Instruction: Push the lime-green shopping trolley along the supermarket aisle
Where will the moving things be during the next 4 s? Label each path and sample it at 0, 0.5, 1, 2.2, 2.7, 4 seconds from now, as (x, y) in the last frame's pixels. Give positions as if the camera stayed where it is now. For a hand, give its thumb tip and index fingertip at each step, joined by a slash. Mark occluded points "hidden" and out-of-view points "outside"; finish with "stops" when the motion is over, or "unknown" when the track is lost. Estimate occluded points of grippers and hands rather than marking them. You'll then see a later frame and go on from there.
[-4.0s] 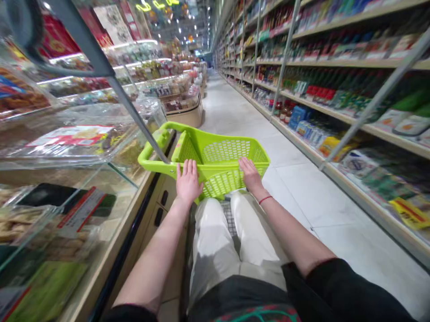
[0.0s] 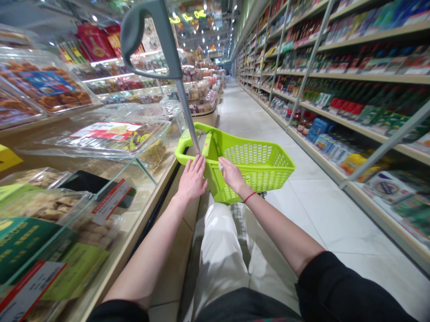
small white wipe: (220, 165) (221, 166) (203, 162) hidden hidden hidden
left hand: (208, 179)/(206, 159) (199, 173)/(194, 154) (196, 171)/(197, 155) stops
right hand: (225, 168)/(216, 158) (225, 169)/(216, 159) (208, 164)/(200, 153) (205, 173)/(199, 173) (204, 175)/(205, 176) (204, 172)/(204, 173)

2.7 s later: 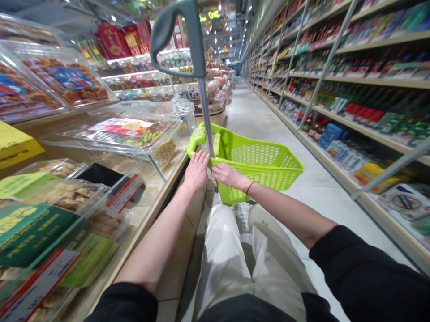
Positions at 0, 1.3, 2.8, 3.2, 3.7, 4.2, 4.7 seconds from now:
small white wipe: hidden hidden (216, 176) (218, 152) (217, 160) (217, 162) (226, 163)
right hand: (213, 175)/(214, 176) (213, 172)/(212, 173) (218, 181)/(219, 182) (221, 156)/(215, 148) (221, 161)/(212, 151) (222, 164)/(214, 153) (230, 166)/(223, 156)

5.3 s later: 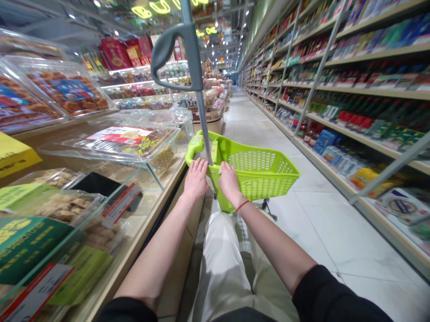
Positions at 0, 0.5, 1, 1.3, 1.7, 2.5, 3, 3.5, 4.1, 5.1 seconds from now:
small white wipe: (220, 171) (223, 171) (220, 171) (222, 171) (234, 173) (254, 175) hidden hidden hidden hidden
left hand: (203, 180)/(207, 162) (204, 179)/(207, 162) (204, 179)/(206, 162) (205, 181)/(207, 161) (207, 181)/(207, 161) (222, 184)/(225, 166) (223, 184)/(225, 166) (225, 183)/(226, 165) (242, 184)/(246, 170) (243, 185)/(246, 170)
right hand: (225, 174)/(219, 162) (227, 174)/(222, 163) (226, 175)/(219, 163) (227, 175)/(220, 162) (237, 176)/(232, 165) (259, 179)/(252, 168) (257, 176)/(250, 167) (274, 178)/(267, 170) (269, 178)/(262, 169) (267, 176)/(262, 168)

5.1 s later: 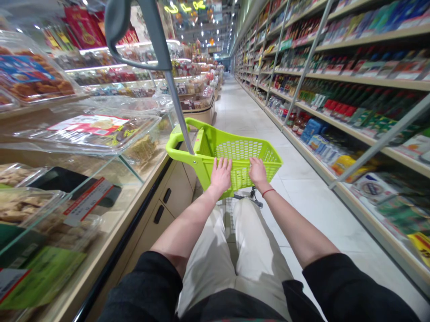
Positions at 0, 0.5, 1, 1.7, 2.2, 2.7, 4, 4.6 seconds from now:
left hand: (227, 176)/(230, 160) (226, 176)/(230, 160) (227, 176)/(230, 160) (224, 177)/(229, 160) (220, 173)/(226, 159) (210, 170)/(216, 156) (214, 179)/(224, 169) (212, 195)/(217, 178)
right hand: (252, 166)/(248, 158) (257, 169)/(249, 158) (235, 170)/(227, 157) (266, 170)/(261, 160) (274, 172)/(267, 162) (267, 180)/(258, 168) (252, 189)/(238, 179) (224, 191)/(217, 180)

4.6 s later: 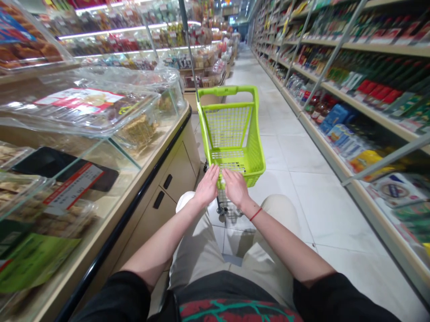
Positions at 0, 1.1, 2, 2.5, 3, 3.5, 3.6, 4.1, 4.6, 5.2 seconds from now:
small white wipe: hidden hidden hidden hidden hidden hidden hidden (260, 163) (262, 160) (234, 181)
right hand: (227, 182)/(220, 170) (223, 182)/(214, 173) (238, 184)/(228, 173) (246, 187)/(235, 173) (269, 181)/(257, 168) (265, 181)/(257, 165) (264, 184)/(257, 168) (262, 168)/(257, 157) (264, 164)/(260, 155) (241, 185)/(231, 172)

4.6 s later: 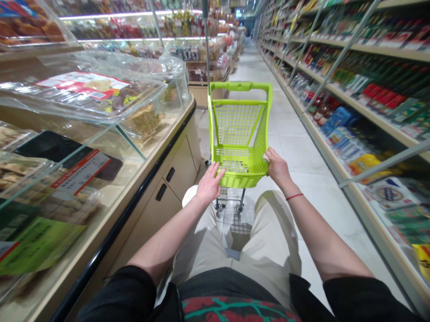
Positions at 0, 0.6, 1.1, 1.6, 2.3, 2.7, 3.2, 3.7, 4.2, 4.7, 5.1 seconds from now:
small white wipe: (266, 157) (238, 176) (249, 176) hidden hidden hidden hidden hidden hidden hidden hidden
right hand: (268, 161)/(264, 152) (244, 180)/(236, 168) (258, 182)/(248, 170) (240, 182)/(231, 173) (243, 183)/(233, 175) (229, 181)/(220, 171) (266, 183)/(257, 170) (244, 183)/(234, 173) (237, 179)/(231, 168) (264, 179)/(257, 163) (250, 182)/(248, 170)

